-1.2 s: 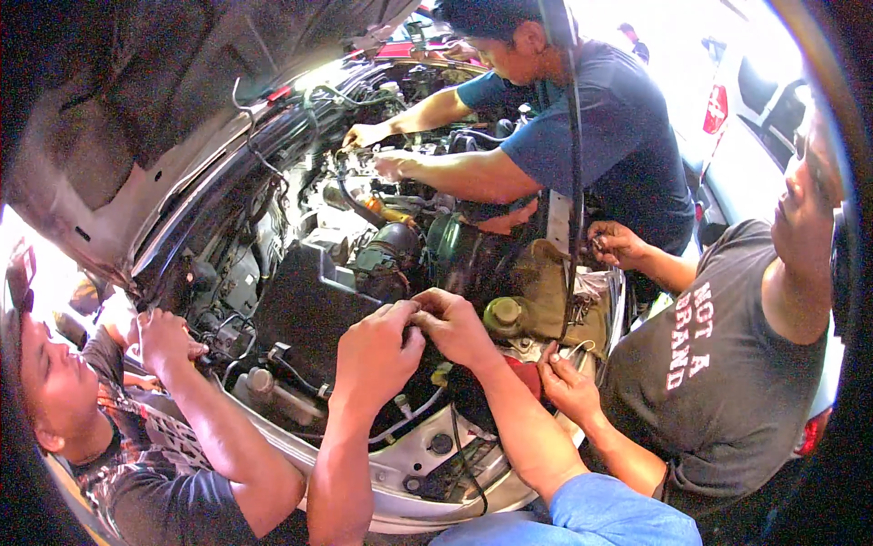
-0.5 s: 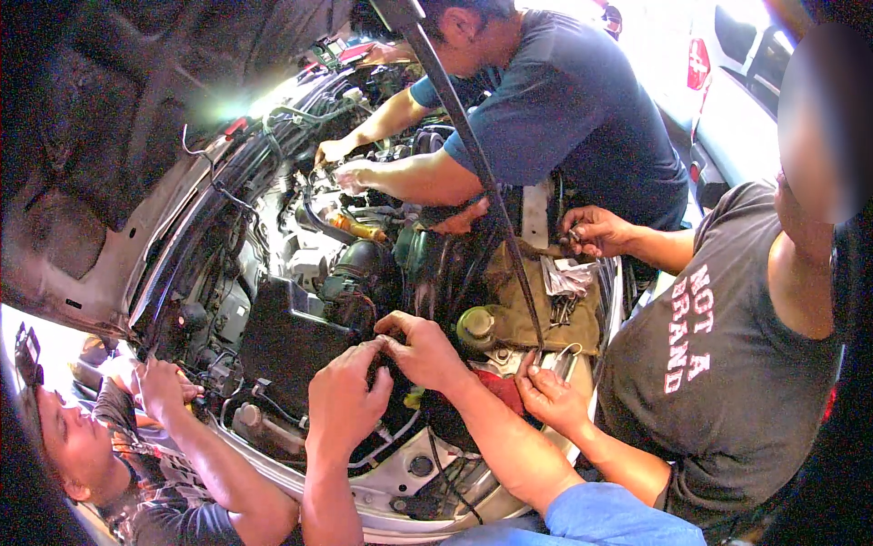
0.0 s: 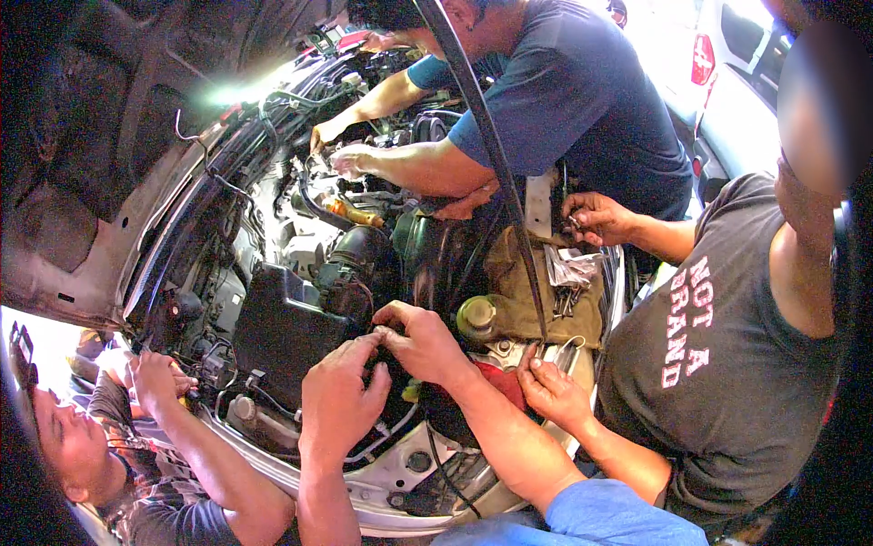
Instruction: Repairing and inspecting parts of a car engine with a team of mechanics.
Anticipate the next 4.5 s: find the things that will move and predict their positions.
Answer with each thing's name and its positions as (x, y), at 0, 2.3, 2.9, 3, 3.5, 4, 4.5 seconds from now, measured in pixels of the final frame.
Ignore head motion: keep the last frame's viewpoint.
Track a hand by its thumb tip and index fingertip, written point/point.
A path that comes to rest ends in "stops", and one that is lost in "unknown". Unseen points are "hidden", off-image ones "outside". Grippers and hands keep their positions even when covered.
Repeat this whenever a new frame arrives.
left hand: (382, 367)/(378, 340) (389, 387)/(384, 350) (392, 390)/(386, 349) stops

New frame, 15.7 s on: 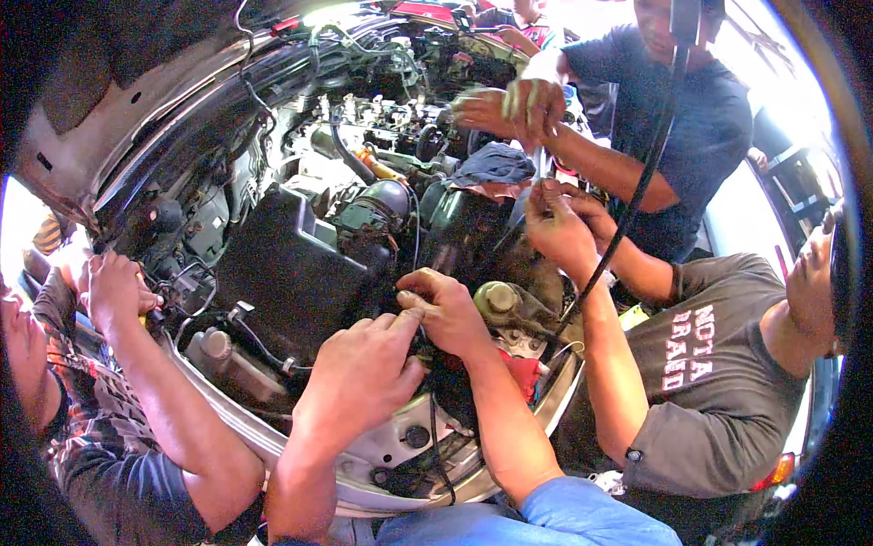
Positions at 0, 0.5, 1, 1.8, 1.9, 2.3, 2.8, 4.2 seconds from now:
left hand: (411, 364)/(409, 317) (416, 362)/(412, 316) (421, 364)/(413, 317) (421, 366)/(416, 321) (422, 367)/(417, 319) (424, 363)/(415, 320) (422, 360)/(416, 321) (395, 333)/(393, 281)

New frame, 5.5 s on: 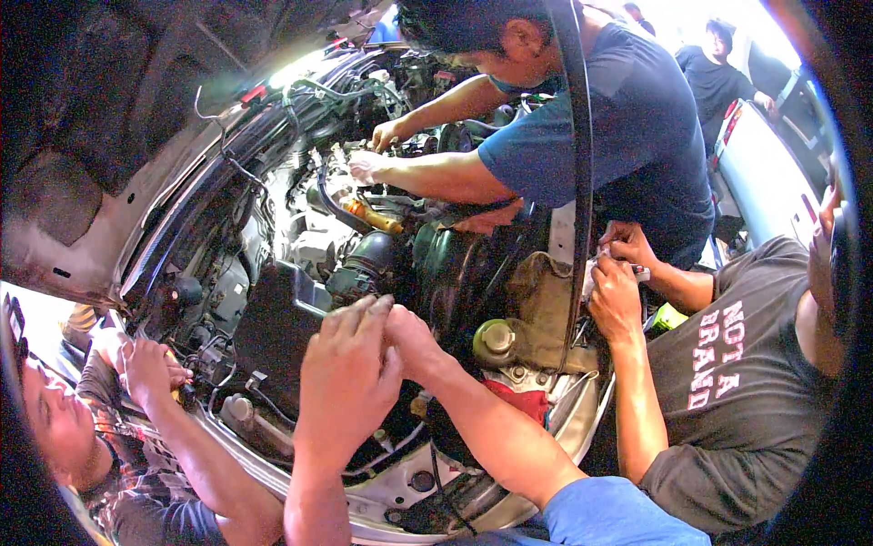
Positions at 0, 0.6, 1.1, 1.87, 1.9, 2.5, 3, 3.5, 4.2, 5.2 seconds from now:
left hand: (390, 352)/(383, 302) (410, 384)/(404, 321) (413, 386)/(407, 323) (411, 387)/(404, 326) (412, 387)/(403, 326) stops
right hand: (358, 341)/(360, 329) (354, 328)/(361, 320) (354, 332)/(362, 322) (356, 331)/(363, 320) (356, 331)/(363, 321) (360, 329)/(363, 315) (365, 329)/(366, 314) stops

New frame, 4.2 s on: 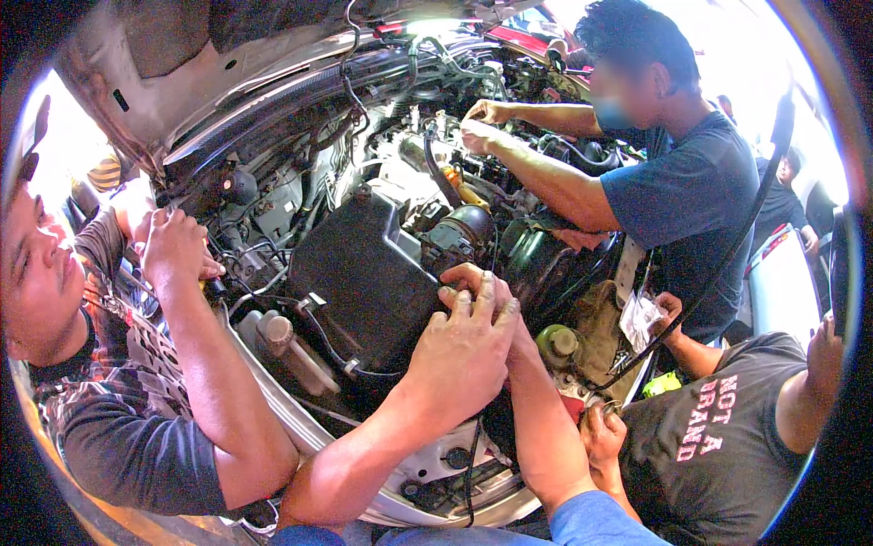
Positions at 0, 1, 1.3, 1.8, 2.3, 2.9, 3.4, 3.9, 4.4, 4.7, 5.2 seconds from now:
left hand: (493, 351)/(505, 295) (489, 353)/(503, 294) (490, 351)/(503, 294) (488, 352)/(501, 293) (538, 369)/(546, 310) (188, 228)/(187, 227) (228, 227)/(233, 208) (542, 339)/(548, 316) (534, 383)/(536, 346) (530, 390)/(538, 348) unknown

